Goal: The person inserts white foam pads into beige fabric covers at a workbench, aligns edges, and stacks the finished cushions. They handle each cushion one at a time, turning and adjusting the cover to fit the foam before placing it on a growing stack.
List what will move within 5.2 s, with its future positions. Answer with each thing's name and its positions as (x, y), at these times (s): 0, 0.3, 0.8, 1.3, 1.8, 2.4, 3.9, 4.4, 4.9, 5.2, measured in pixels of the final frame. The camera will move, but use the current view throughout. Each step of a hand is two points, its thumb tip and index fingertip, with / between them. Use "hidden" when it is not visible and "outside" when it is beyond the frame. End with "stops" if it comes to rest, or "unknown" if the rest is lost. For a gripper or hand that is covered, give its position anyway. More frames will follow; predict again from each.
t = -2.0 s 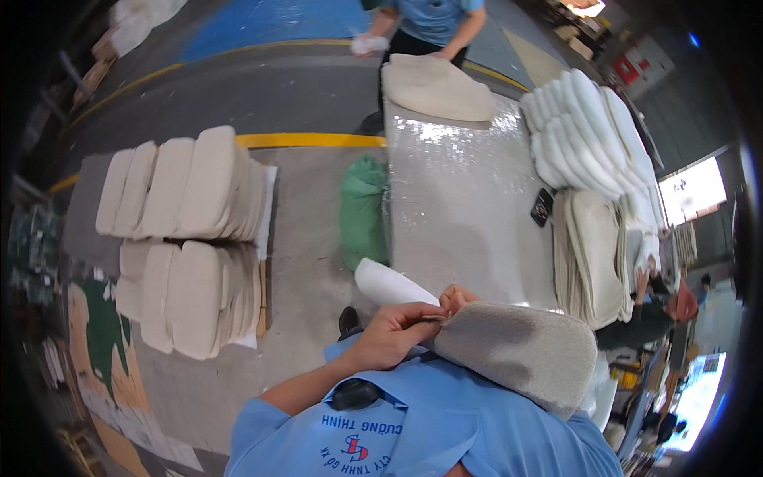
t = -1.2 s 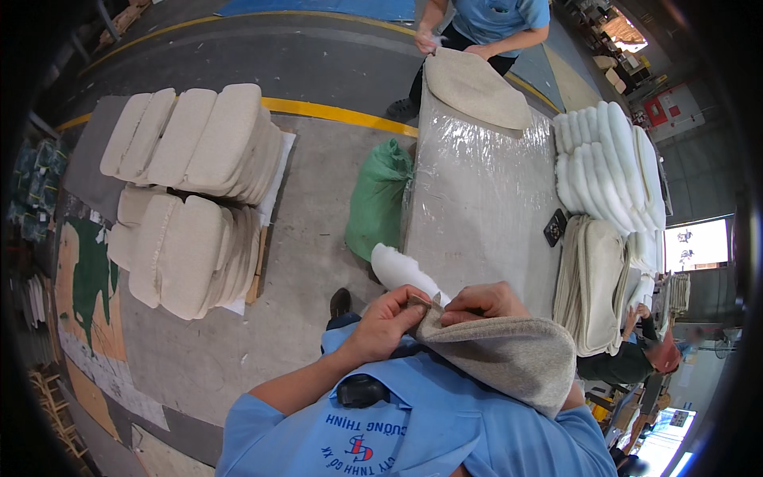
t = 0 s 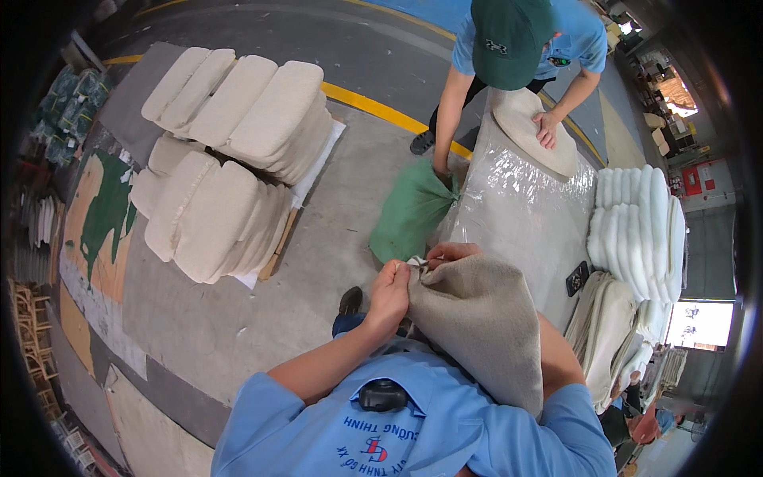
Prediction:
beige fabric cushion cover: (483, 322) (473, 314) (465, 312) (456, 320) (453, 352) (496, 410) (450, 384) (448, 398) (454, 384) (455, 381)
left hand: (404, 264)/(412, 273) (400, 257)/(403, 266) (402, 277)/(415, 245) (406, 294)/(425, 271) (394, 277)/(406, 264) (504, 267)/(504, 271) (474, 416)/(457, 401) (447, 409)/(440, 411) (460, 413)/(454, 410) (448, 411)/(456, 404)
right hand: (427, 262)/(427, 265) (428, 267)/(421, 259) (443, 270)/(437, 258) (485, 443)/(496, 413) (498, 444)/(505, 442) (457, 460)/(467, 459) (445, 405)/(446, 398) (434, 425)/(455, 409) (438, 383)/(444, 387) (441, 391)/(443, 399)

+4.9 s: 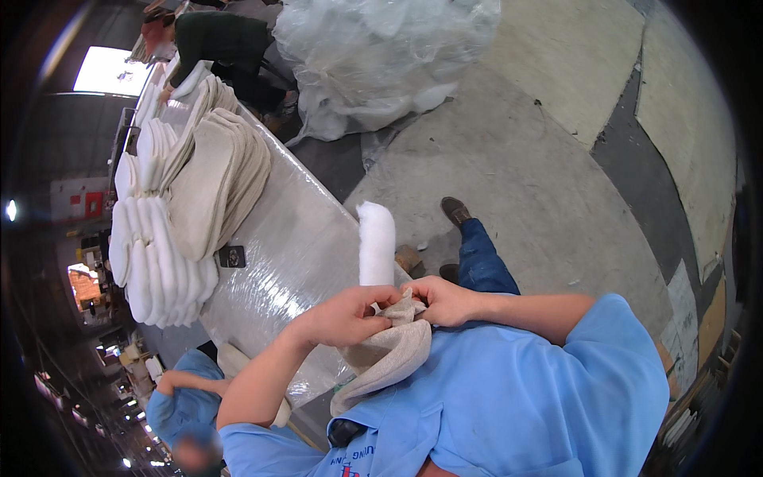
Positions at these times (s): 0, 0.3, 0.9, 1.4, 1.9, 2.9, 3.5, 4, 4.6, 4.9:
beige fabric cushion cover: (391, 354) (389, 353) (377, 354) (366, 345) (346, 303) (365, 282) (400, 280) (430, 270) (408, 307) (407, 305)
white foam pad: (377, 247) (377, 247) (377, 247) (377, 247) (374, 221) (387, 225) (405, 215) (398, 229) (390, 247) (388, 240)
left hand: (395, 323)/(401, 316) (408, 314)/(395, 313) (410, 310)/(383, 326) (391, 305)/(372, 297) (380, 237)/(371, 239) (382, 221)/(386, 236) (401, 213)/(410, 226) (416, 201)/(422, 221) (383, 274)/(387, 289) (379, 268)/(386, 275)
right hand: (407, 325)/(403, 312) (409, 308)/(410, 284) (411, 307)/(412, 298) (401, 302)/(401, 297) (382, 247)/(386, 248) (391, 222)/(387, 231) (415, 207)/(401, 223) (420, 205)/(409, 220) (398, 233)/(393, 242) (397, 241)/(391, 244)

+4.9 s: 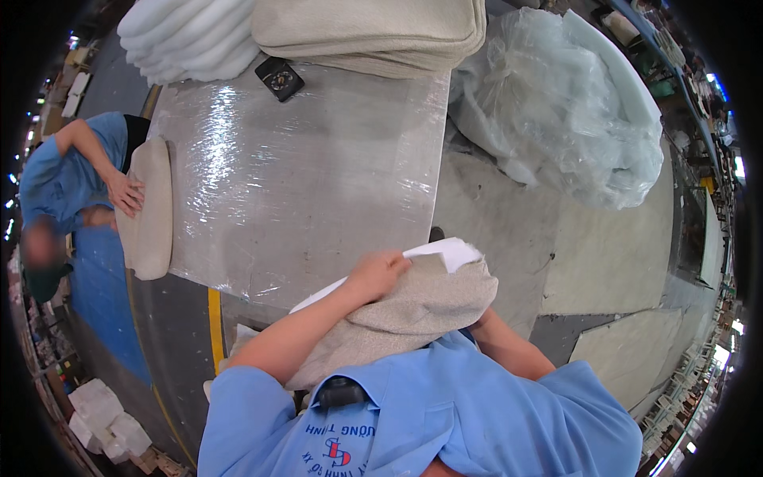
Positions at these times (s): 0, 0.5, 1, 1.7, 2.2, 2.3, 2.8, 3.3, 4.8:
beige fabric cushion cover: (399, 312) (383, 310) (376, 304) (376, 220) (394, 270) (399, 270) (391, 278) (431, 292) (424, 297)
white foam pad: (439, 253) (439, 254) (441, 249) hidden hidden hidden (432, 212) (454, 246) (449, 240)
left hand: (408, 262)/(400, 267) (369, 255)/(360, 257) (322, 256)/(319, 259) (340, 210)/(329, 192) (381, 242)/(376, 253) (383, 234)/(382, 245) (406, 228)/(406, 224) (439, 224)/(432, 236) (441, 234)/(434, 246)
right hand: (455, 270)/(439, 258) (452, 267)/(432, 262) (427, 213)/(427, 219) (398, 202)/(380, 205) (401, 283)/(385, 272) (435, 262)/(416, 254) (442, 230)/(424, 237) (468, 265)/(445, 274) (423, 279)/(420, 283)

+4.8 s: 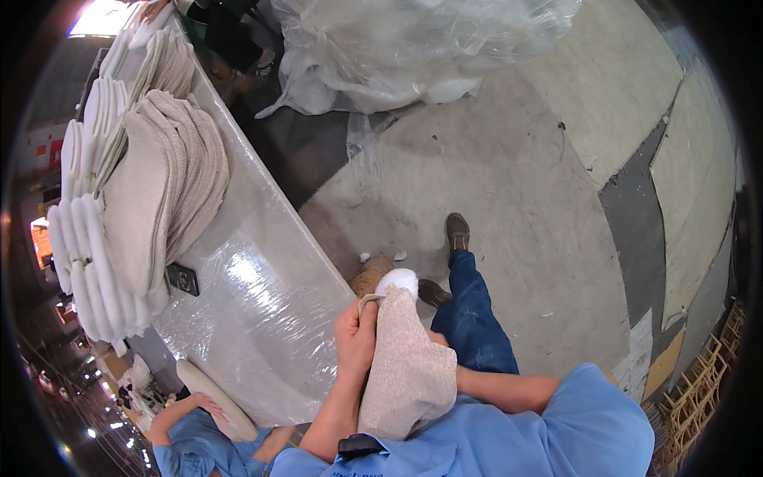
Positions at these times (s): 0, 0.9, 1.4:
beige fabric cushion cover: (405, 367) (428, 367) (433, 362)
left hand: (372, 302)/(379, 314) (398, 301)/(403, 297) (401, 291)/(400, 300)
right hand: (399, 344)/(404, 345) (405, 281)/(414, 283) (418, 276)/(429, 276)

